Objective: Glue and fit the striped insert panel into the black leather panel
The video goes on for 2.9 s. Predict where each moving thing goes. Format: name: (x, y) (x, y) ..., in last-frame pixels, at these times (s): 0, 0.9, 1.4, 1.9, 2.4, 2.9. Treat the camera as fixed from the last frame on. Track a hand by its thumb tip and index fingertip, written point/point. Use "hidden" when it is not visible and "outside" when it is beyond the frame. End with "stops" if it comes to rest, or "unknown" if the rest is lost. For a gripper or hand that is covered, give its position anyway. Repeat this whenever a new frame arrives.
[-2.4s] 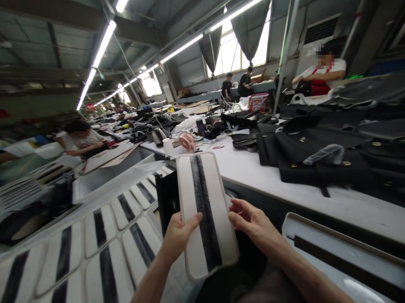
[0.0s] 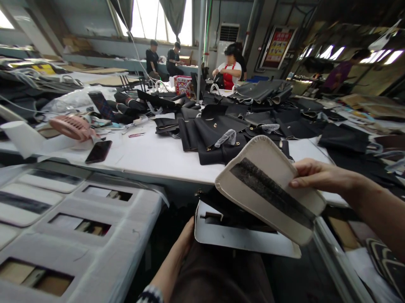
white insert panel with black stripe: (271, 190) (244, 223) (238, 216) (244, 219) (248, 215) (253, 215)
black leather bag panel with white lining: hidden (242, 239) (238, 226) (242, 228) (246, 224) (251, 219)
right hand: (292, 182)/(273, 183) (237, 209)/(233, 209) (223, 221)/(206, 212) (212, 228)/(201, 210) (213, 225)/(204, 205) (216, 225)/(208, 203)

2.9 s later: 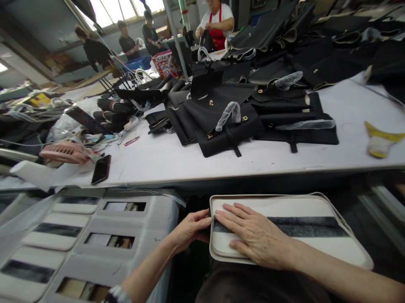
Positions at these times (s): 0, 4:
black leather bag panel with white lining: (283, 237) (281, 229)
left hand: (212, 220)/(218, 210) (345, 248)/(347, 232)
right hand: (233, 245)/(216, 217) (331, 192)/(318, 190)

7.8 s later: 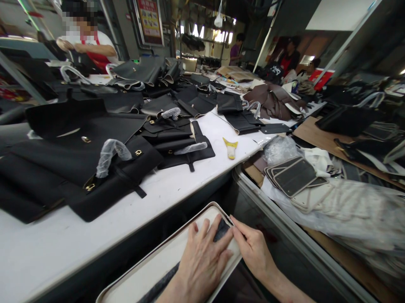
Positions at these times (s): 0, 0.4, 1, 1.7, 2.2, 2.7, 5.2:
white insert panel with black stripe: (179, 269) (178, 272) (174, 275) (171, 281) (173, 279) (171, 275) (191, 250)
black leather bag panel with white lining: (182, 273) (180, 275) (177, 278) (175, 283) (176, 282) (174, 279) (184, 243)
left hand: (232, 249)/(234, 229) (233, 252)/(231, 232) (231, 255)/(234, 232) (233, 258)/(232, 234) (232, 258)/(230, 240) (231, 254)/(228, 240) (197, 219)/(204, 208)
right hand: (234, 227)/(227, 216) (235, 233)/(227, 217) (236, 241)/(224, 220) (231, 244)/(221, 234) (229, 231)/(229, 235) (222, 231)/(227, 221) (185, 208)/(189, 211)

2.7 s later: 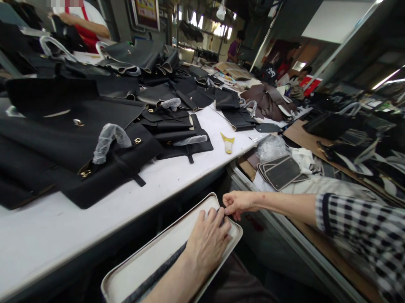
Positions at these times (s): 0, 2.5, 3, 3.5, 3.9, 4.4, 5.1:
white insert panel with black stripe: (177, 254) (196, 232) (195, 231) (190, 248) (188, 252) (182, 261) (177, 269)
black leather bag panel with white lining: (180, 258) (187, 228) (189, 221) (187, 239) (189, 257) (185, 272) (180, 280)
left hand: (232, 235)/(229, 223) (201, 205)/(207, 196) (202, 210)/(207, 197) (187, 218)/(196, 208) (163, 237)/(164, 233) (148, 251)/(149, 245) (133, 267)/(134, 260)
right hand: (224, 215)/(227, 208) (185, 197)/(188, 200) unknown

